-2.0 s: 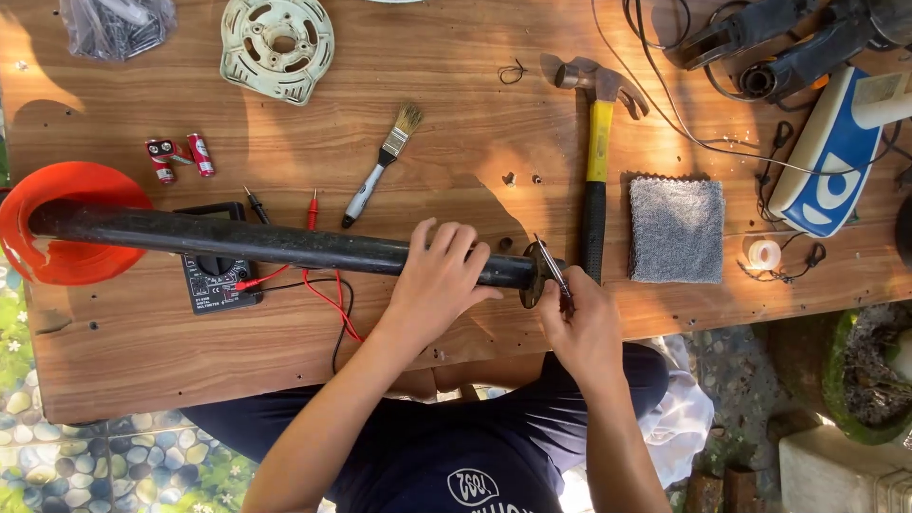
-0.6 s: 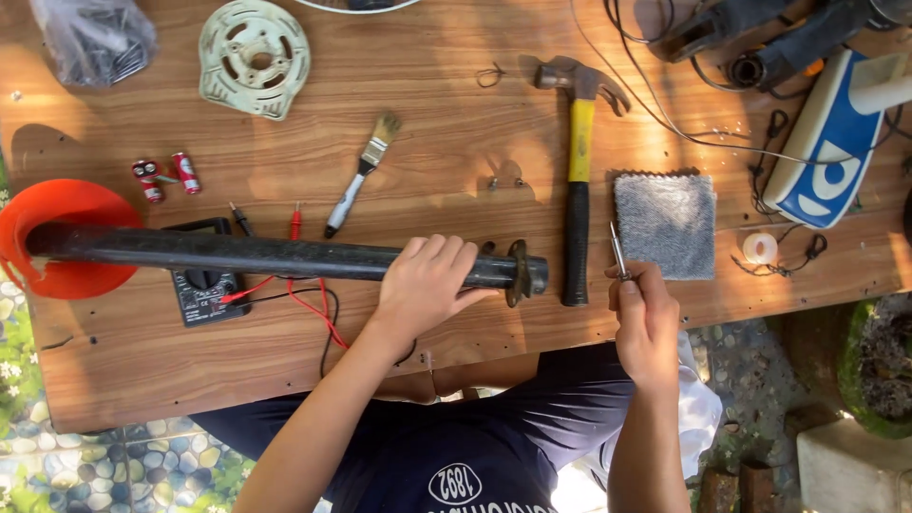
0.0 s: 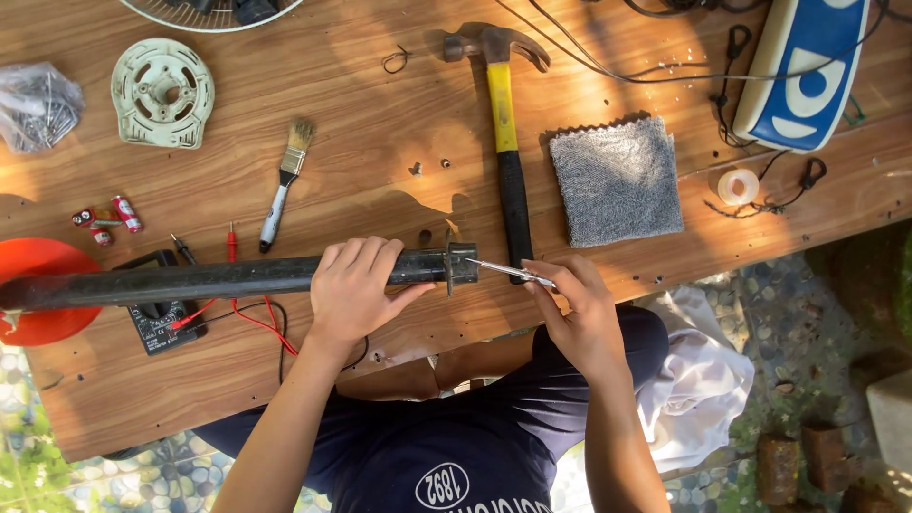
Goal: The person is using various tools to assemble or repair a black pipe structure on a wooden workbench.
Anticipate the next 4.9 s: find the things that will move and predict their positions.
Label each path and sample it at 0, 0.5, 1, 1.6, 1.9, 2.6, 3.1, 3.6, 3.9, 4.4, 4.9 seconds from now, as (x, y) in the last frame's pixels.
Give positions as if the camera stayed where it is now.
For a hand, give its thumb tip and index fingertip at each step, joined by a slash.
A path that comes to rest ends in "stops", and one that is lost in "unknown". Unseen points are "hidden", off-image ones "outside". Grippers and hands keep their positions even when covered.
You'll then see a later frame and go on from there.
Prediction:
black pipe with orange cone collar: (228, 279) (247, 282) (241, 282) (150, 314) (161, 303) (163, 288) (177, 284) (183, 283) stops
clear-handled tester screwdriver: (516, 272) (519, 273) (517, 278) (398, 289) (370, 260) (343, 261) (348, 253) (373, 262) (386, 258) stops
left hand: (429, 283)/(397, 250) (434, 282)/(403, 251) (432, 284)/(401, 250) (314, 322)/(370, 250) (348, 268)/(357, 251) (326, 260)/(338, 255) (331, 256)/(344, 249) (371, 269)/(365, 258) (376, 267)/(370, 261) stops
right hand: (531, 282)/(524, 264) (532, 280)/(523, 267) (527, 288)/(529, 276) (377, 302)/(380, 288) (366, 290)/(377, 262) (448, 278)/(459, 314) (453, 273)/(459, 307) (450, 274)/(459, 310) (447, 272)/(459, 309) (454, 269)/(467, 307) (453, 273)/(466, 311)

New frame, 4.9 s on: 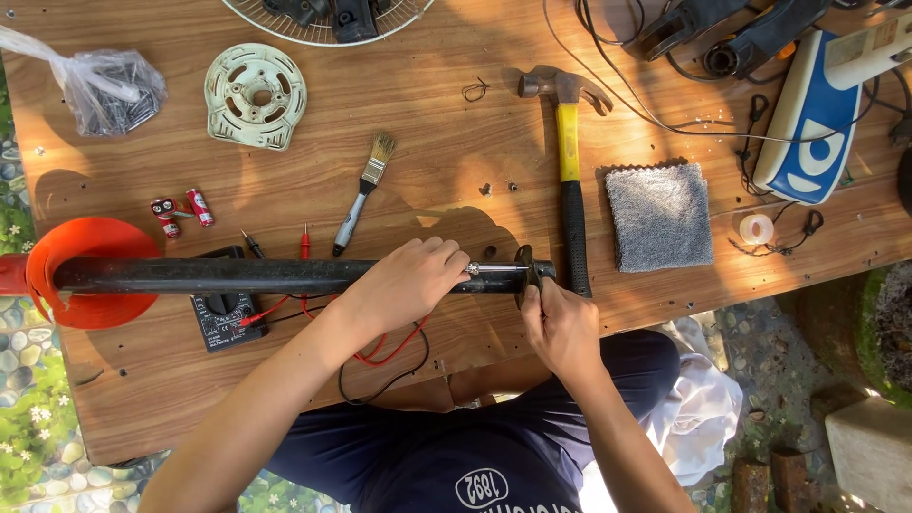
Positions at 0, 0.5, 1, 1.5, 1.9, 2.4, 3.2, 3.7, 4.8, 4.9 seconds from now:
black pipe with orange cone collar: (285, 276) (288, 281) (298, 279) (302, 279) (297, 279) (302, 278) stops
clear-handled tester screwdriver: (475, 268) (473, 281) (486, 274) (488, 271) (483, 278) (498, 280) (496, 284) stops
left hand: (465, 274)/(455, 274) (483, 304)/(453, 308) (467, 281)/(452, 292) (462, 269)/(457, 280) (477, 288)/(457, 302) (471, 284)/(465, 293) (483, 291)/(465, 304) (479, 291)/(463, 310) (484, 303)/(463, 313) (486, 297)/(465, 310)
right hand: (536, 285)/(543, 320) (532, 295)/(542, 328) (538, 297)/(543, 325) (542, 294)/(547, 328) (540, 297)/(547, 331) (549, 300)/(552, 332) (548, 309)/(555, 345) stops

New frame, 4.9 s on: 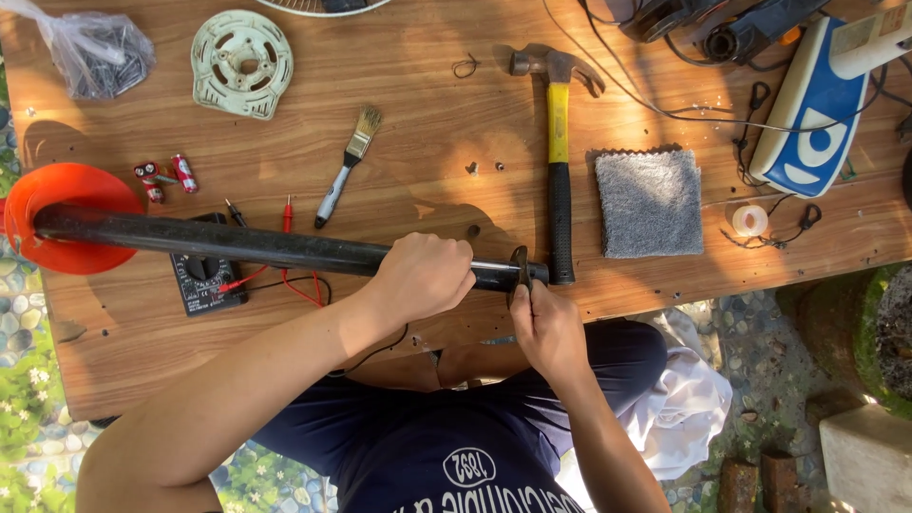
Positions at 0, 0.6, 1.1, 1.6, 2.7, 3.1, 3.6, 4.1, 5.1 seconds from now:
black pipe with orange cone collar: (278, 248) (276, 247) (276, 249) (279, 251) (278, 250) (275, 248) (277, 252) (300, 255) (277, 242)
clear-handled tester screwdriver: (476, 264) (477, 262) (475, 263) (498, 273) (472, 266) (459, 251) (468, 251) (467, 236) (462, 210)
left hand: (462, 272)/(440, 284) (484, 273)/(447, 264) (488, 275)/(447, 273) (491, 273)/(441, 289) (493, 293)/(459, 261) (465, 263)/(467, 252) (464, 259)/(468, 248) (466, 239)/(472, 235) (455, 214)/(459, 210)
right hand: (526, 285)/(528, 323) (529, 282)/(529, 321) (527, 290)/(528, 327) (523, 297)/(526, 333) (517, 305)/(528, 329) (522, 285)/(528, 311) (527, 274)/(529, 316) (571, 353)/(553, 356) (469, 388)/(479, 404)

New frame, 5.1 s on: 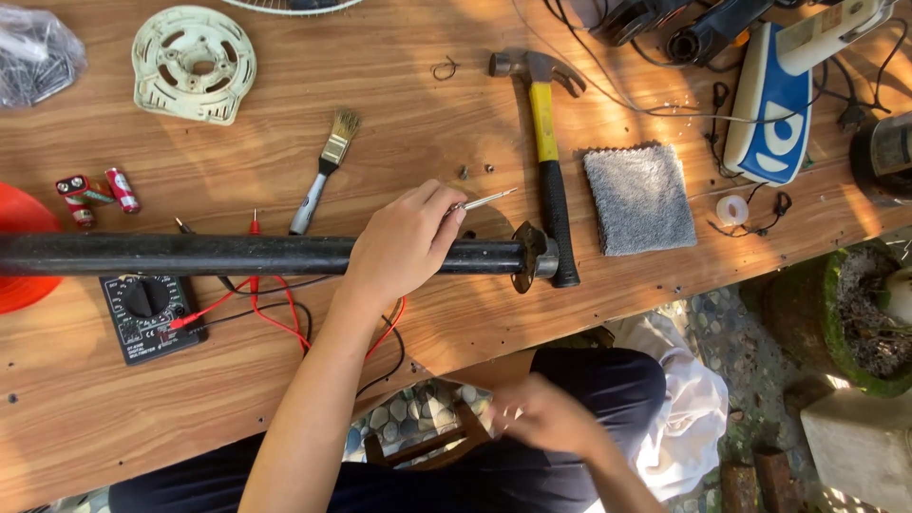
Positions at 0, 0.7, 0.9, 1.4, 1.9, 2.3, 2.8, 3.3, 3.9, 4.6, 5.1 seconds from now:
black pipe with orange cone collar: (249, 255) (238, 254) (239, 254) (246, 252) (257, 253) (256, 248) (253, 249) (250, 254) (263, 280) stops
clear-handled tester screwdriver: (465, 207) (464, 199) (461, 194) (466, 192) (471, 203) (478, 214) (465, 191) (428, 174) (448, 223) (487, 339) (426, 320)
left hand: (458, 211)/(460, 209) (451, 212)/(450, 206) (447, 207)/(447, 198) (453, 206)/(453, 200) (458, 217)/(446, 217) (460, 220)/(451, 220) (455, 198)/(445, 203) (429, 182)/(423, 164) (454, 239)/(446, 222) (244, 339)/(252, 321) (239, 351)/(235, 332)
right hand: (485, 414)/(498, 433) (541, 241)/(577, 199) (541, 242)/(570, 202) (552, 232)/(581, 195) (541, 233)/(532, 214) (541, 213)/(531, 204) (543, 229)/(533, 215) (629, 291)/(588, 335) (484, 352)/(476, 299) (473, 353)/(469, 361) (433, 350)/(445, 321)

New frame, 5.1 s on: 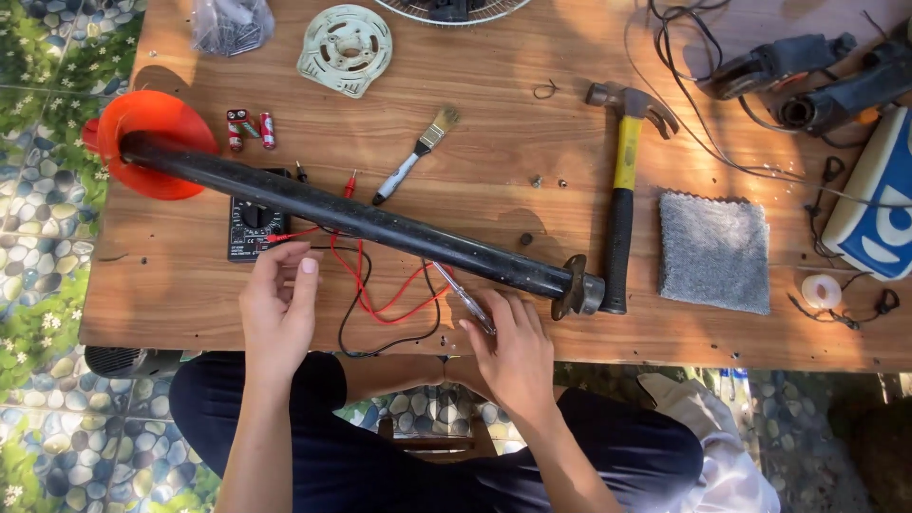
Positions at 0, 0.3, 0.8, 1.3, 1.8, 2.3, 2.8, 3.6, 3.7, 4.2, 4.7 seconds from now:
black pipe with orange cone collar: (342, 215) (342, 216) (327, 189) outside outside outside outside outside outside outside outside
left hand: (307, 261)/(308, 248) (273, 240)/(278, 226) (220, 250)/(236, 225) outside (275, 349)/(268, 292) (337, 342)/(338, 297) outside outside outside outside outside
right hand: (462, 321)/(481, 298) (430, 284)/(452, 242) (441, 240)/(454, 199) (481, 172)/(504, 144) (516, 63)/(534, 54) (495, 93)/(509, 74) (526, 130)/(535, 105) outside outside outside outside

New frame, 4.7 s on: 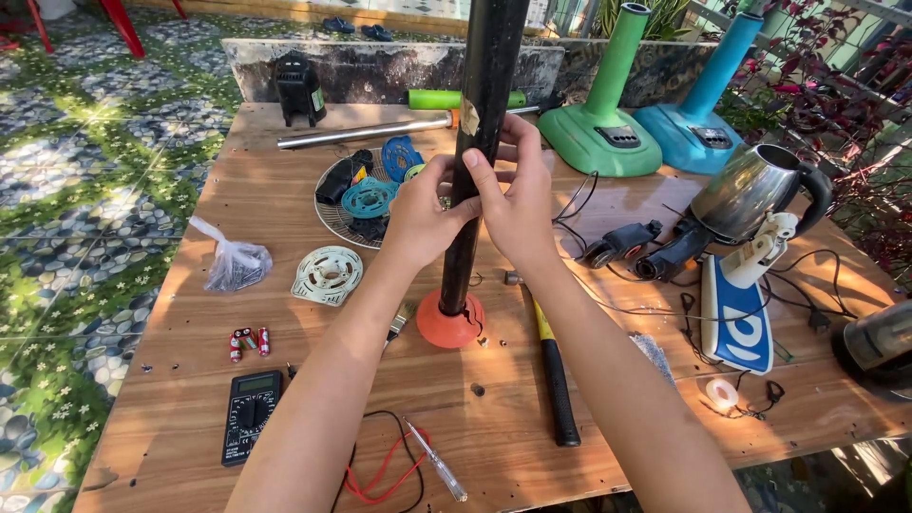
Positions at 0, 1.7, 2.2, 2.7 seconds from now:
black pipe with orange cone collar: (484, 100) (448, 225) (428, 220) (439, 225)
small paintbrush: (398, 322) (484, 253) (506, 321) (515, 332)
left hand: (491, 199)/(471, 168) (473, 189)/(443, 179) (445, 183)/(416, 174) (458, 183)/(436, 175)
right hand: (466, 150)/(495, 116) (501, 306)/(493, 317) (519, 335)/(508, 350) (518, 360)/(516, 373)

